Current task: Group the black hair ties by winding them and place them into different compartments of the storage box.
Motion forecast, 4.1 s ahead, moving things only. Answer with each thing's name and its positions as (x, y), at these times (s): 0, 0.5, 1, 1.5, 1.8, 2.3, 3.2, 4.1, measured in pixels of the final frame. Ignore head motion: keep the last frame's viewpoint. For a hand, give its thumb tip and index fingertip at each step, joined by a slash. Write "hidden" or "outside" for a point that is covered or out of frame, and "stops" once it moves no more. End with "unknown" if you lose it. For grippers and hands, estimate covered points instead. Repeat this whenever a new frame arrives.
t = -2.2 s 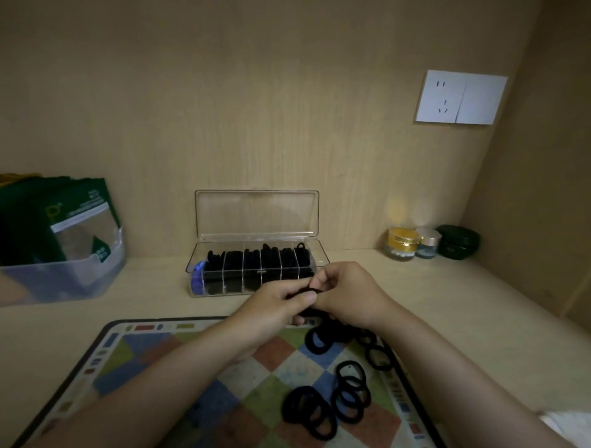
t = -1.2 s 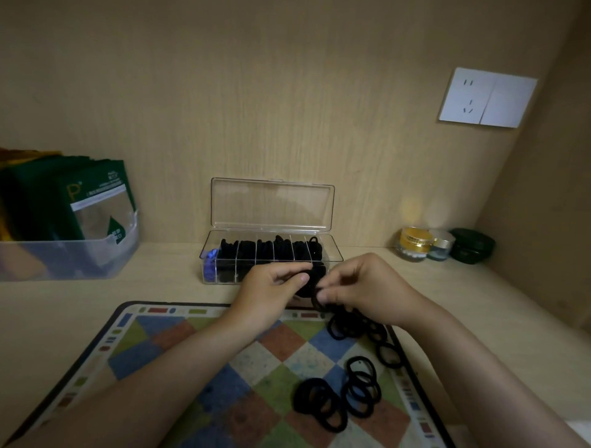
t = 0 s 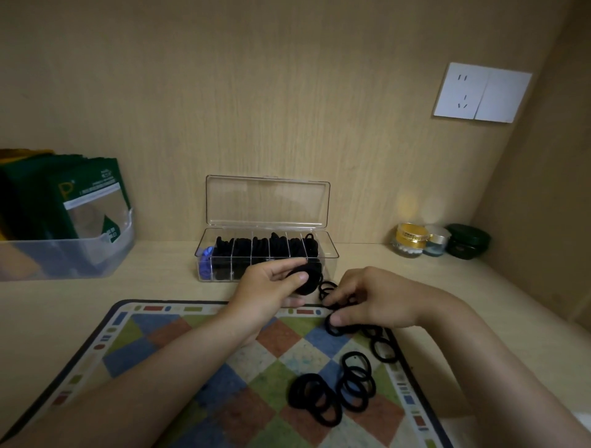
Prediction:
bundle of black hair ties: (307, 278) (305, 275) (311, 279) (307, 278) (317, 282) (316, 281) (330, 274) (321, 247)
left hand: (305, 276)/(308, 257) (303, 274)/(303, 253) (305, 272)/(312, 262) (302, 274)/(305, 260) (307, 277)/(313, 261) (310, 276)/(315, 257) (325, 267)/(335, 248) (313, 245)/(318, 221)
right hand: (331, 317)/(320, 303) (329, 293)/(323, 294) (324, 266)/(320, 267) (326, 256)/(324, 257) (317, 270)/(312, 270) (317, 274)/(319, 267) (329, 268)/(324, 274) (324, 243)/(328, 247)

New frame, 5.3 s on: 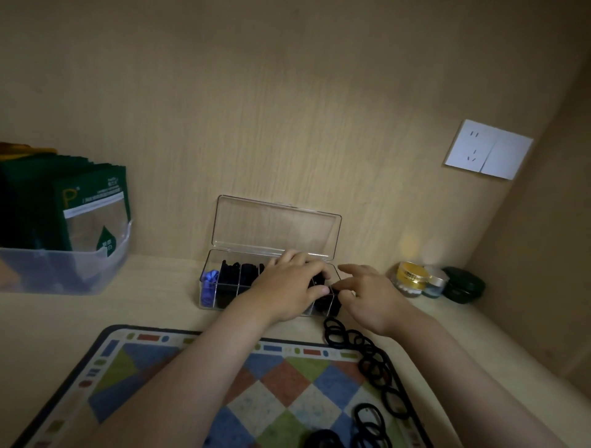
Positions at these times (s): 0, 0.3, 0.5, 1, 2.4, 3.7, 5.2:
bundle of black hair ties: (362, 348) (362, 348) (362, 348) (348, 341) (346, 357) (307, 335) (312, 326)
left hand: (330, 285)/(332, 277) (331, 289)/(338, 281) (335, 287)/(337, 280) (344, 334)/(348, 322) (325, 425)/(346, 421) (312, 333)/(325, 331) (319, 329)/(320, 309)
right hand: (341, 288)/(325, 286) (345, 292)/(328, 286) (360, 288)/(339, 274) (366, 338)/(344, 326) (361, 363)/(361, 364) (315, 337)/(315, 333) (333, 324)/(329, 331)

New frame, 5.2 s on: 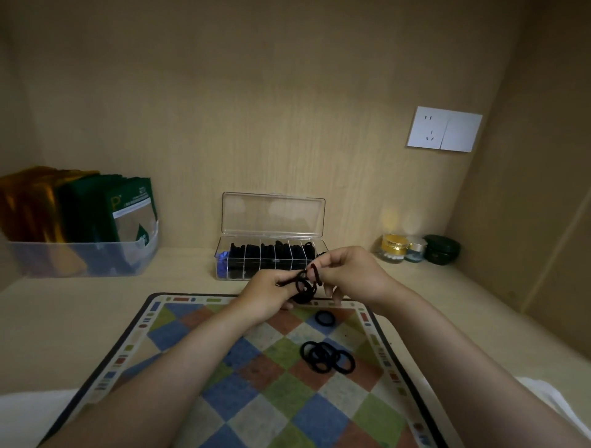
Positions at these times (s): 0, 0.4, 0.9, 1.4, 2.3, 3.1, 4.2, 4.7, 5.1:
bundle of black hair ties: (306, 286) (298, 283) (305, 269) (327, 234) (320, 249) (318, 251) stops
bundle of black hair ties: (326, 357) (326, 357) (326, 357) (326, 357) (326, 357) (326, 357) (326, 357) (324, 358) (314, 350)
left hand: (305, 281)/(307, 269) (300, 275)/(306, 272) (304, 266)/(305, 255) (307, 229)/(312, 221) (312, 244)/(316, 232) (312, 246)/(314, 235) (315, 289)/(318, 292) (328, 358)/(330, 347) (310, 350)/(315, 341)
right hand: (313, 274)/(310, 278) (300, 274)/(296, 275) (306, 265)/(303, 272) (325, 229)/(329, 233) (320, 239)/(319, 236) (325, 242)/(318, 237) (324, 302)/(312, 301) (333, 326)/(325, 324) (339, 353)/(329, 344)

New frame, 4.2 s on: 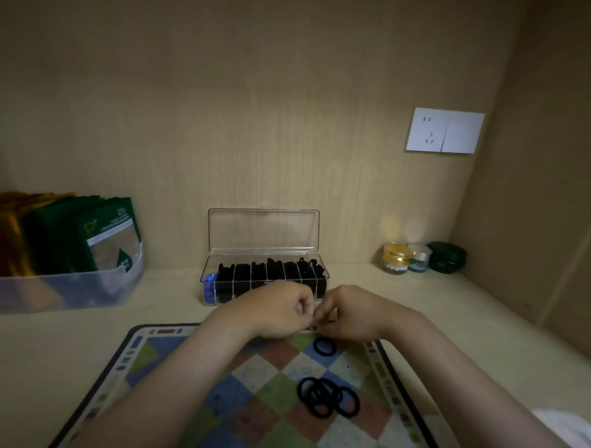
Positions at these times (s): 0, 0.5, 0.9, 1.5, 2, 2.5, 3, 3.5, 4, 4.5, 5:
bundle of black hair ties: (326, 397) (325, 390) (315, 381) (287, 319) (271, 317) (264, 279) (244, 249) (235, 268) (230, 266) stops
left hand: (312, 315)/(316, 318) (329, 400)/(331, 384) (309, 389)/(315, 377) (288, 320)/(293, 314) (268, 310)/(278, 304) (253, 277)/(254, 270) (197, 259)/(208, 250) (214, 267)/(220, 253) (214, 266)/(223, 259) (218, 268)/(225, 258) (207, 265)/(217, 256)
right hand: (323, 328)/(309, 327) (334, 359)/(325, 356) (342, 392)/(330, 380) (291, 314)/(288, 316) (267, 307)/(267, 310) (257, 279)/(256, 277) (234, 247)/(245, 246) (228, 261)/(236, 263) (227, 259)/(228, 266) (229, 253)/(221, 262) (213, 269)/(228, 281)

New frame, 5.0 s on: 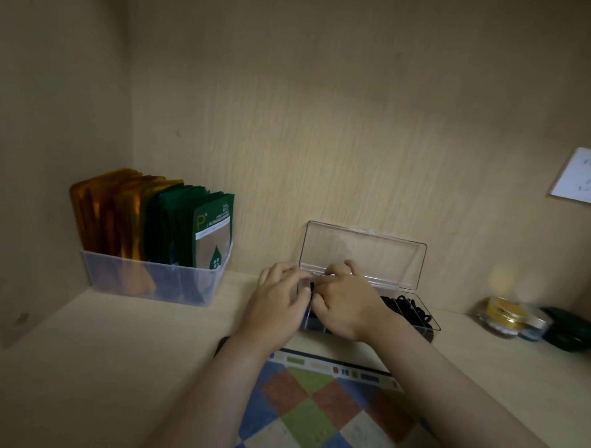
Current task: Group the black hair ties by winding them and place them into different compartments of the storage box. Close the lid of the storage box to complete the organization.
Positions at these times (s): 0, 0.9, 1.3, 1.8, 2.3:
clear plastic storage box lid: (363, 255) (364, 256) (366, 262) (359, 289) (359, 292)
left hand: (306, 284)/(315, 276) (317, 238)/(310, 220) (314, 230)/(318, 215) (296, 293)/(315, 282) (314, 304)/(323, 272)
right hand: (314, 291)/(317, 305) (434, 263)/(430, 239) (429, 256)/(418, 242) (418, 315)/(411, 297) (410, 322)/(407, 287)

